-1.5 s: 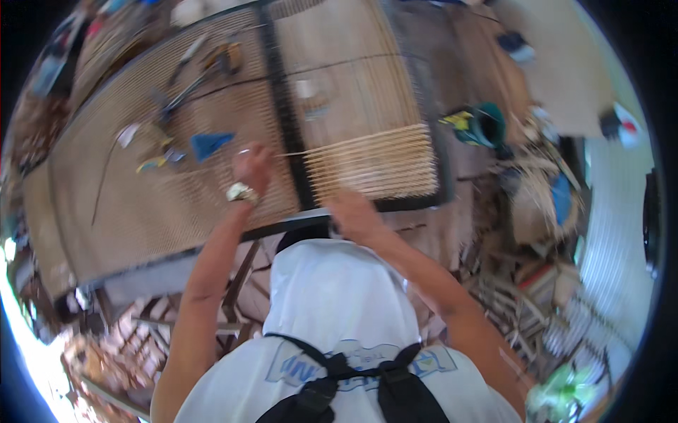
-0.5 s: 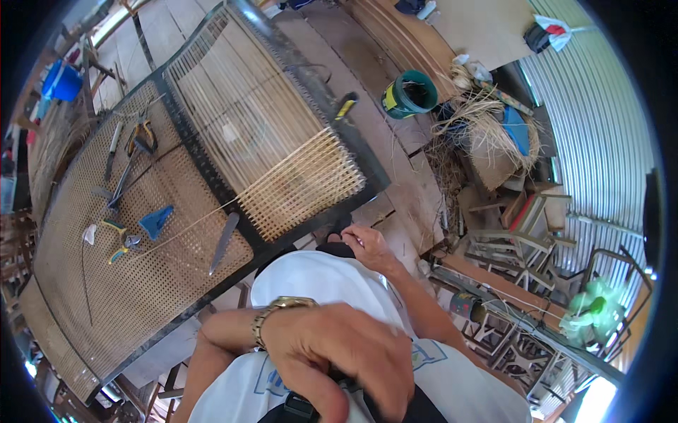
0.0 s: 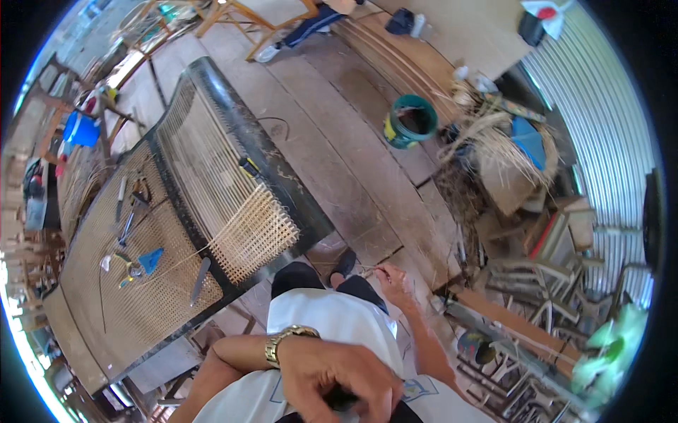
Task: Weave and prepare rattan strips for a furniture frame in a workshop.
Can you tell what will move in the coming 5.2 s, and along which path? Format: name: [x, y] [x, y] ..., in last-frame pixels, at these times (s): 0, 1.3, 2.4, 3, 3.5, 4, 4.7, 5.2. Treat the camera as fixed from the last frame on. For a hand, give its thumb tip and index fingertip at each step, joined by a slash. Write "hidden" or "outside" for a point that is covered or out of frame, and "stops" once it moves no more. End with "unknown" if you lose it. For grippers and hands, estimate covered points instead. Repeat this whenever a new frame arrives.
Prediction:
tied bundle of rattan strips: hidden hidden hidden [87, 191] [87, 191] [87, 191] [77, 191] [68, 189]
left hand: outside [302, 188]/[292, 186] [260, 29]/[251, 29] [207, 40]/[204, 46] [145, 73]/[143, 81] [101, 160]/[100, 175] [88, 178]/[89, 180] [75, 177]/[74, 179]
right hand: [378, 274]/[377, 272] [430, 180]/[432, 182] [383, 60]/[386, 61] [276, 35]/[277, 36] [183, 67]/[185, 67] [179, 60]/[182, 58] [102, 119]/[105, 120] [72, 163]/[73, 166]

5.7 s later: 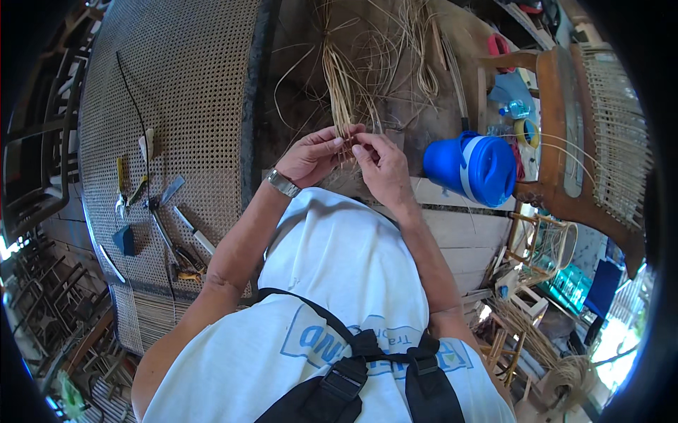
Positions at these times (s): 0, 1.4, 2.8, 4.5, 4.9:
tied bundle of rattan strips: [339, 90] [339, 101] [348, 99] [315, 73] [311, 83]
long loose rattan strip: hidden hidden hidden [336, 190] [315, 177]
left hand: [339, 138]/[357, 127] [331, 139]/[336, 134] [361, 135]/[363, 140] [306, 70]/[311, 77] [296, 69]/[305, 71]
right hand: [359, 147]/[360, 137] [363, 160]/[361, 153] [376, 152]/[375, 144] [385, 307]/[385, 311] [396, 380]/[397, 381]

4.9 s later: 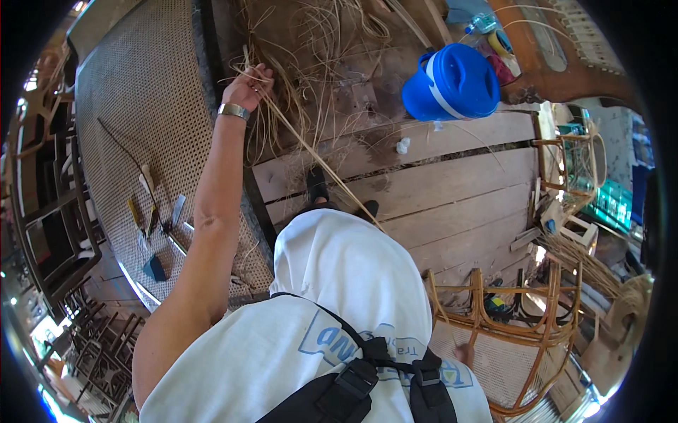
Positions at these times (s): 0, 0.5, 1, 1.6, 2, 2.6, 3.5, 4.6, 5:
tied bundle of rattan strips: [260, 74] [284, 99] stops
long loose rattan strip: [321, 162] [390, 185] [381, 208] [320, 162] [366, 187] [371, 216] [369, 194] hidden hidden
left hand: [247, 68]/[256, 67] [246, 149]/[245, 149] [370, 188]/[379, 189] [273, 125]/[274, 126] [329, 163]/[328, 159] [292, 160]/[301, 155] [346, 172]/[348, 170] [299, 58]/[303, 58] [396, 170]/[396, 160]
right hand: [456, 346]/[458, 347] [400, 205]/[392, 201] [389, 221]/[378, 215] [465, 341]/[467, 342] [443, 254]/[446, 244] [472, 287]/[474, 289] [396, 213]/[393, 217] [411, 276]/[412, 278] [404, 205]/[403, 202]

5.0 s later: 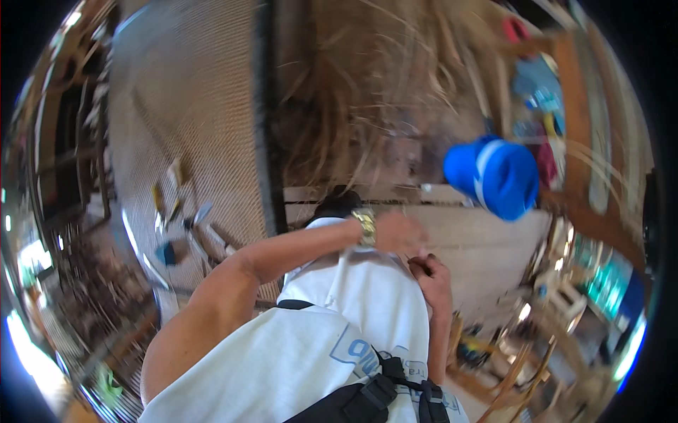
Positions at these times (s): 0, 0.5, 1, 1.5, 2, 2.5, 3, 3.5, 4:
blue cloth: [165, 253] [165, 253] [165, 253] [165, 253] [165, 253] [165, 253] [165, 253] [176, 227] hidden
long loose rattan strip: hidden [359, 297] [337, 345] [281, 389] [282, 391] [283, 394] [277, 382] [278, 376] [278, 370]
left hand: [418, 245]/[421, 232] [323, 311]/[318, 309] [290, 376]/[286, 377] [240, 406]/[240, 408] [293, 395]/[296, 389] [274, 401]/[276, 399] [273, 387]/[275, 386] [277, 386]/[279, 386] [279, 380]/[281, 380]
right hand: [415, 269]/[414, 265] [430, 280]/[428, 277] [408, 298]/[407, 295] [367, 348]/[366, 344] [314, 388]/[312, 385] [204, 295]/[186, 289] [181, 224]/[174, 218] [188, 196]/[180, 190] unknown

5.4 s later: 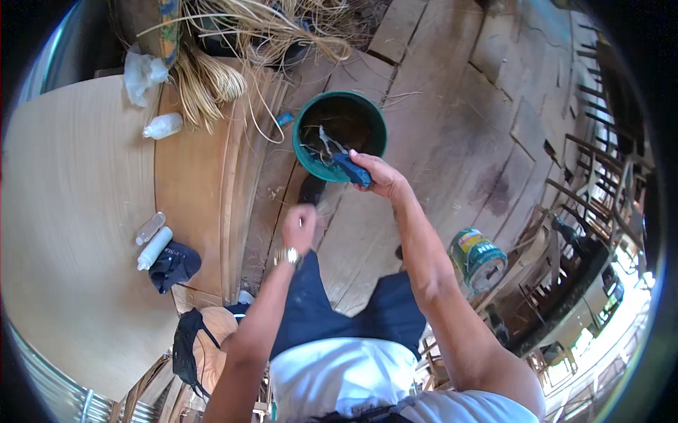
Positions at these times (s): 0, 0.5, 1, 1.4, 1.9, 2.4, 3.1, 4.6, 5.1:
blue cloth: [353, 169] [359, 140] [402, 154] [390, 165] [393, 170] [338, 149] [480, 189] [494, 364] [516, 341]
long loose rattan strip: hidden [333, 116] [285, 74] [288, 115] [225, 82] [256, 118] [411, 148] [418, 229] [507, 311]
left hand: [312, 211]/[310, 213] [350, 129]/[360, 131] unknown
right hand: [352, 154]/[346, 161] [350, 134]/[350, 126] [389, 140]/[381, 141] [379, 149]/[376, 143] [388, 167]/[391, 160] [344, 158]/[352, 147] [478, 185]/[475, 182] [494, 367]/[493, 362] [513, 344]/[515, 343]

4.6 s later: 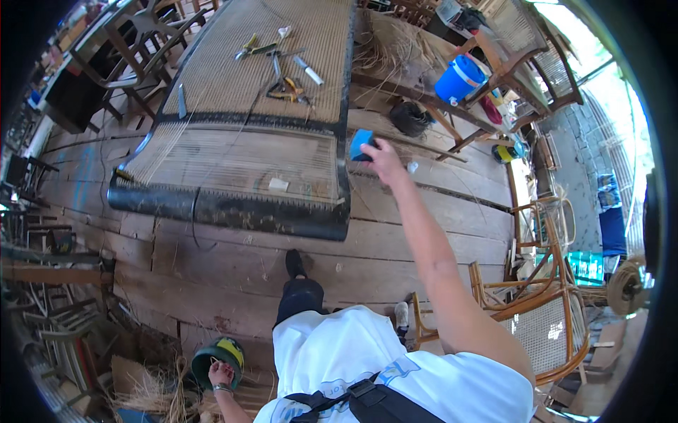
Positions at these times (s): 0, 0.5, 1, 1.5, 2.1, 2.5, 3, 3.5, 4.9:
blue cloth: [362, 145] [324, 113] [320, 117] stops
long loose rattan strip: [216, 365] [203, 320] [190, 211] [410, 140] [426, 130] [416, 84] [433, 87] [429, 140] [417, 136]
left hand: [221, 362]/[220, 361] [229, 340]/[231, 338] [188, 237]/[190, 235] [328, 152]/[326, 161] [353, 135]/[351, 141] [406, 99]/[403, 102] [426, 100]/[421, 91] [258, 68]/[256, 66] [290, 42]/[289, 41]
right hand: [365, 145]/[366, 140] [328, 119]/[333, 108] [302, 117]/[293, 93] [455, 136]/[455, 138] [479, 130]/[477, 130] [443, 101]/[436, 106] [437, 126]/[424, 127] [491, 183]/[490, 188] [450, 158]/[450, 160]

